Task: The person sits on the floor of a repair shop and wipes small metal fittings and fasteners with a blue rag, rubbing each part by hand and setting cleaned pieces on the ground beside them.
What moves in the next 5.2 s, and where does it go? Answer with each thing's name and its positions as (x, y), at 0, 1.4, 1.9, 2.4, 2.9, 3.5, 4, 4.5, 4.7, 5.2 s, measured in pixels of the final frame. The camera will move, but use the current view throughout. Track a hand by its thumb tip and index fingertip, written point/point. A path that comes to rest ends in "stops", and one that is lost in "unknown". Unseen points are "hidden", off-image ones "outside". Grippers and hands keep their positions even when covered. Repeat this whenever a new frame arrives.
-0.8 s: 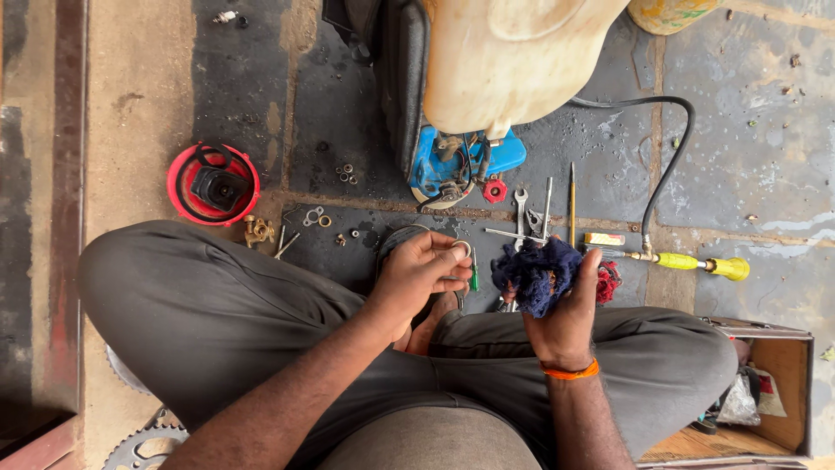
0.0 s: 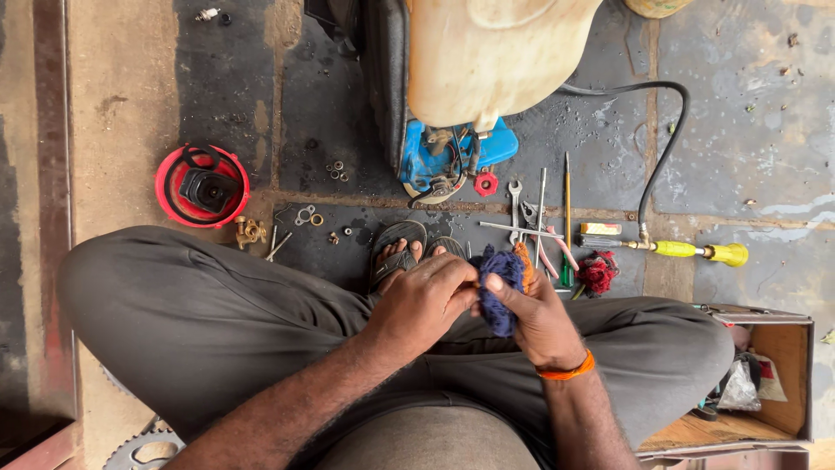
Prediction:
blue rag with orange patch: (504, 285) (501, 263) (456, 271) (472, 283) (489, 269) (478, 299) (496, 316) (503, 366) (488, 338) (504, 369)
small brass ring fitting: hidden hidden hidden (451, 245) hidden hidden (483, 271) (488, 314) (477, 296) (477, 314)
left hand: (475, 297)/(467, 282) (443, 246)/(459, 236) (438, 249)/(450, 241) (457, 255)/(464, 242) (458, 247)/(468, 240) (471, 260)/(468, 257) (485, 286)/(488, 264) (486, 334)/(495, 304) (474, 315)/(484, 292) (483, 335)/(490, 307)
right hand: (494, 280)/(484, 278) (490, 279)/(498, 247) (453, 299)/(453, 266) (472, 275)/(461, 274) (486, 267)/(484, 247) (474, 291)/(464, 274) (497, 328)/(490, 286) (517, 350)/(480, 318) (484, 358)/(477, 310) (519, 352)/(472, 321)

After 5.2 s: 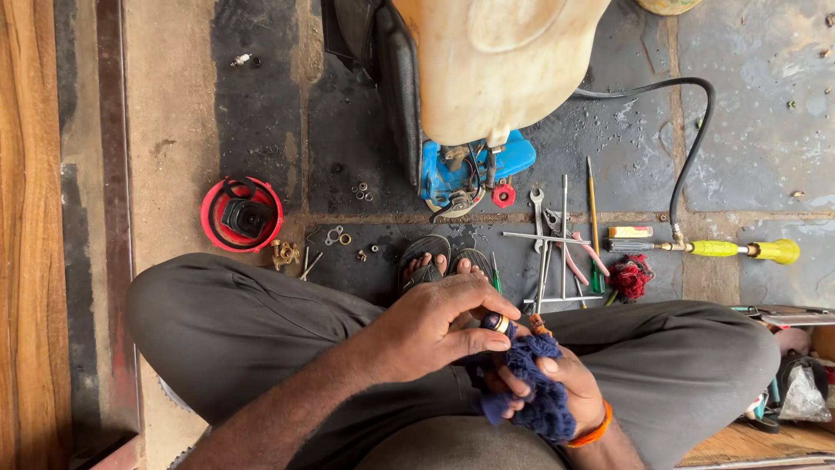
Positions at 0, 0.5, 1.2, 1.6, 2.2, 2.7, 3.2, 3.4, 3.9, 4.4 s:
blue rag with orange patch: (532, 379) (517, 331) (541, 322) (543, 310) (511, 302) (503, 314) (500, 318) (503, 318) (507, 310) (535, 289)
small brass ring fitting: (500, 324) (477, 287) (470, 276) (472, 289) (458, 298) (471, 286) (473, 281) (473, 283) (433, 251) (400, 225)
left hand: (506, 345)/(512, 317) (479, 303)/(492, 280) (463, 272)/(484, 268) (463, 272)/(473, 273) (464, 272)/(478, 258) (464, 293)/(485, 251) (469, 281)/(480, 242) (467, 282)/(485, 248) (480, 284)/(484, 272) (406, 212)/(401, 209)
right hand: (547, 362)/(497, 331) (516, 323)/(502, 293) (543, 299)/(528, 297) (531, 283)/(527, 274) (489, 293)/(491, 280) (486, 292)/(480, 290) (487, 294)/(477, 290) (487, 292)/(479, 288) (489, 296)/(484, 289) (531, 263)/(520, 260)

